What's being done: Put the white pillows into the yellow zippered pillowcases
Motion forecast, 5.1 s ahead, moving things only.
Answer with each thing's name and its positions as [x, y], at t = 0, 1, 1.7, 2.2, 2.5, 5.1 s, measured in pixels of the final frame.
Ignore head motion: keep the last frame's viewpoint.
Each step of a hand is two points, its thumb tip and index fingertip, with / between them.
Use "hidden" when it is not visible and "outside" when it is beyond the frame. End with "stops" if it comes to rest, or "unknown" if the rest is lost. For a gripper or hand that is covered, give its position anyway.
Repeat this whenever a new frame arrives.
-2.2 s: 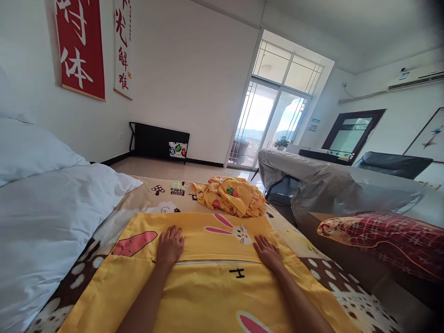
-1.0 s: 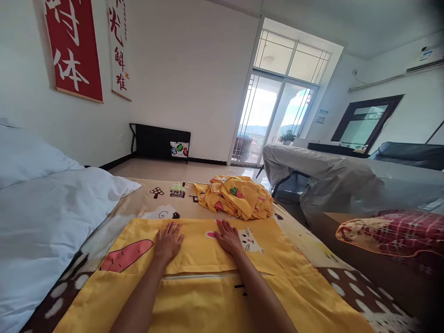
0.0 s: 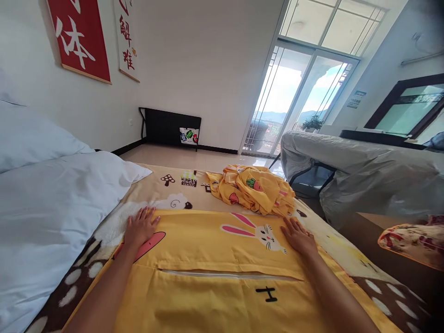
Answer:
left hand: [157, 219]/[153, 208] [157, 219]/[153, 208] [156, 219]/[156, 210] [160, 217]/[162, 205] [218, 241]/[219, 230] unknown

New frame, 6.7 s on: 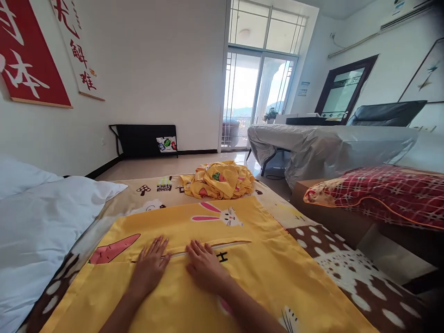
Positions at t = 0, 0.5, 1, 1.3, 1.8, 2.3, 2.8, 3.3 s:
yellow rabbit-print zippered pillowcase: [179, 273] [179, 273] [179, 273] [179, 273] [179, 273] [189, 286] [185, 280] [166, 300]
white pillow: [47, 236] [47, 236] [47, 236] [47, 236] [47, 236] [47, 236] [47, 236] outside
left hand: [168, 255]/[167, 241] [200, 254]/[207, 241] [206, 249]/[207, 234] [203, 245]/[204, 227] [200, 225]/[195, 221] [197, 215]/[190, 213] [195, 220]/[190, 210] [47, 270]/[32, 252]
right hand: [188, 267]/[186, 249] [199, 269]/[197, 257] [203, 267]/[202, 260] [204, 272]/[203, 267] [198, 281]/[201, 278] [195, 299]/[198, 290] [187, 289]/[197, 287] [196, 271]/[196, 276]

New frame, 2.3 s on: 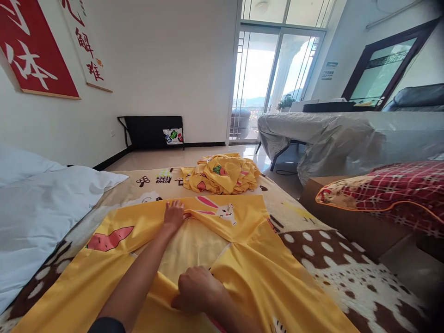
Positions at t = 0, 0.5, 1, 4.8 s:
yellow rabbit-print zippered pillowcase: [173, 285] [170, 277] [146, 298] [18, 309]
white pillow: [47, 225] [47, 225] outside [286, 276]
left hand: [191, 210]/[185, 207] [188, 215]/[185, 203] [35, 256]/[23, 238] outside/[174, 320]
right hand: [175, 302]/[182, 290] [167, 290]/[180, 287] [181, 270]/[182, 274] [201, 181]/[205, 189]

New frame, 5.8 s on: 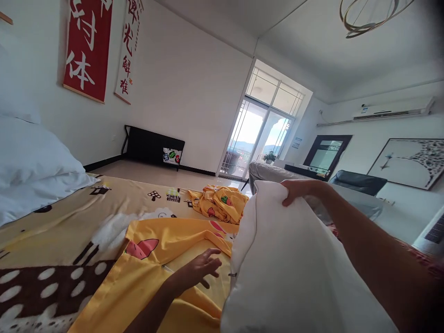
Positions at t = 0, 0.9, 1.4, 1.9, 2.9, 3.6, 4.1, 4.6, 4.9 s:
white pillow: [291, 268] [249, 268] [250, 272] [266, 269] [266, 257] [261, 257] [268, 253] stops
left hand: [221, 265]/[224, 260] [205, 242]/[191, 221] [185, 238]/[188, 242] [178, 239]/[180, 249] [213, 262]/[224, 238] [194, 254]/[207, 251] [207, 251]/[207, 254] [211, 250]/[209, 247] [213, 251]/[207, 254]
right hand: [280, 205]/[272, 198] [224, 198]/[226, 192] [216, 256]/[209, 257] outside/[188, 308] [226, 245]/[216, 243] [237, 271]/[216, 240] [237, 241]/[232, 244] [239, 239]/[237, 240] [238, 243]/[232, 240]

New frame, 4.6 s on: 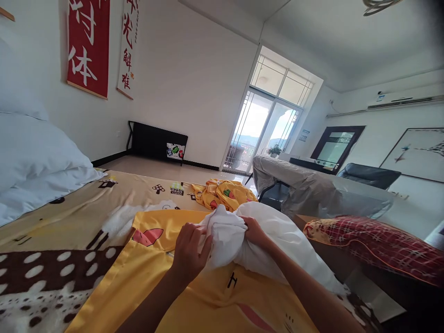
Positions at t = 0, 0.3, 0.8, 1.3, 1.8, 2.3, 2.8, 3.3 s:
yellow rabbit-print zippered pillowcase: [205, 291] [205, 291] [205, 291] [205, 291] [205, 291] [205, 291] [199, 288] [194, 292]
white pillow: [267, 242] [266, 243] [268, 244] [267, 244] [264, 243] [263, 246] [264, 239] [256, 241]
left hand: [211, 237]/[209, 235] [213, 239]/[207, 242] [209, 238]/[215, 239] [199, 239]/[195, 239] [194, 229]/[192, 217] [192, 223]/[190, 208] [194, 257]/[199, 251] [180, 246]/[186, 238]
right hand: [240, 229]/[238, 230] [239, 233]/[233, 230] [234, 244]/[229, 244] [233, 249]/[219, 236] [220, 243]/[214, 238] [221, 231]/[221, 235] [239, 215]/[236, 217] [228, 219]/[230, 224]

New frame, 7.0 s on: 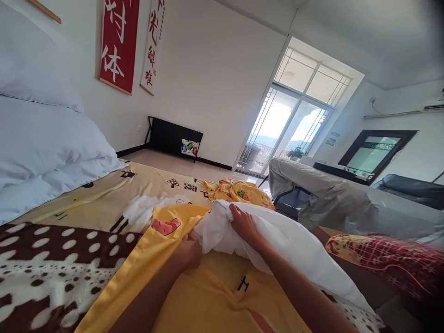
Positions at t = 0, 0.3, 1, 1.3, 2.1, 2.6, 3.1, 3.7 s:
yellow rabbit-print zippered pillowcase: hidden [203, 291] [197, 292] [195, 293] [195, 296] [194, 297] [185, 292] [184, 287]
white pillow: [281, 250] [282, 250] [279, 256] [278, 259] [274, 257] [272, 260] stops

